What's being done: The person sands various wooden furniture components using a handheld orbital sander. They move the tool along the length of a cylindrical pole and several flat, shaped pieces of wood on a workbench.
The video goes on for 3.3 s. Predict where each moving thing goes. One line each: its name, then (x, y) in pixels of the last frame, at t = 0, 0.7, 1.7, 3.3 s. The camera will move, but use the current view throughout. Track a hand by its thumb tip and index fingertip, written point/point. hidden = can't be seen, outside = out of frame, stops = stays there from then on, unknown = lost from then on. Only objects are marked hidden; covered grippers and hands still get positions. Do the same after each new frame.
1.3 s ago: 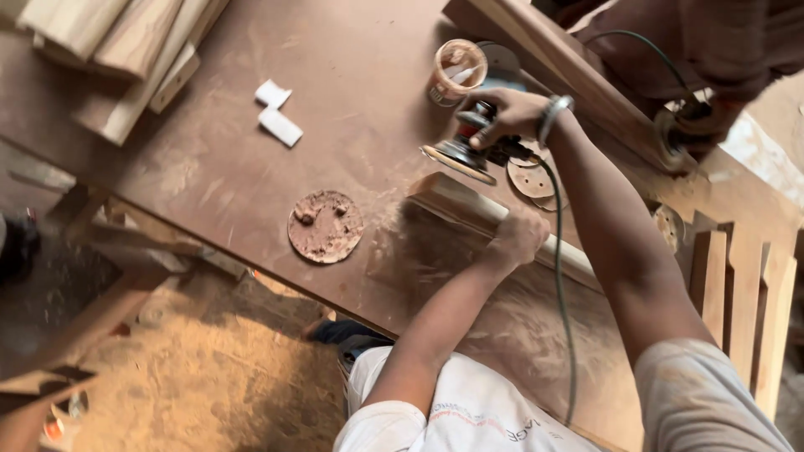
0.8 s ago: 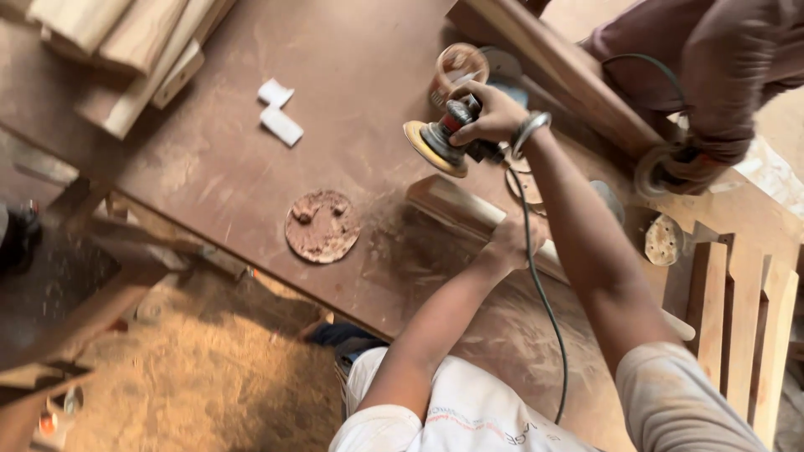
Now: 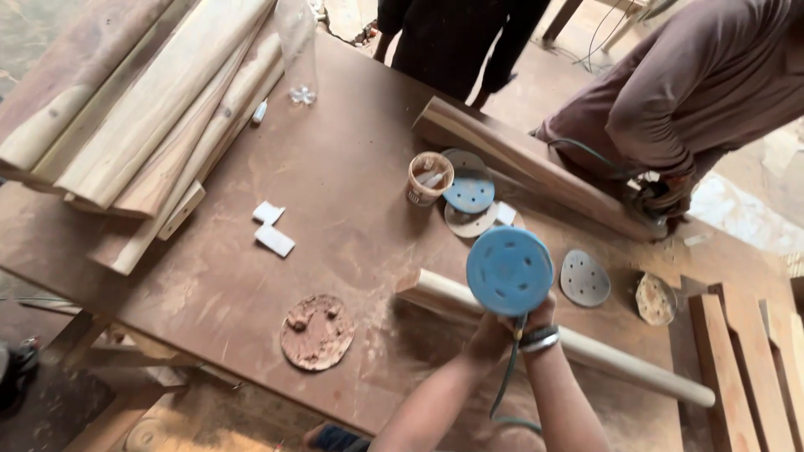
orbital sander with blue disc: (510, 276) (546, 298) (554, 279) (578, 287)
left hand: (511, 315)/(513, 312) (526, 338)/(526, 334) (550, 372)/(543, 352) (524, 327)/(544, 339)
right hand: (541, 282)/(512, 264) (542, 296)/(527, 282) (555, 279)/(541, 263) (564, 277)/(548, 267)

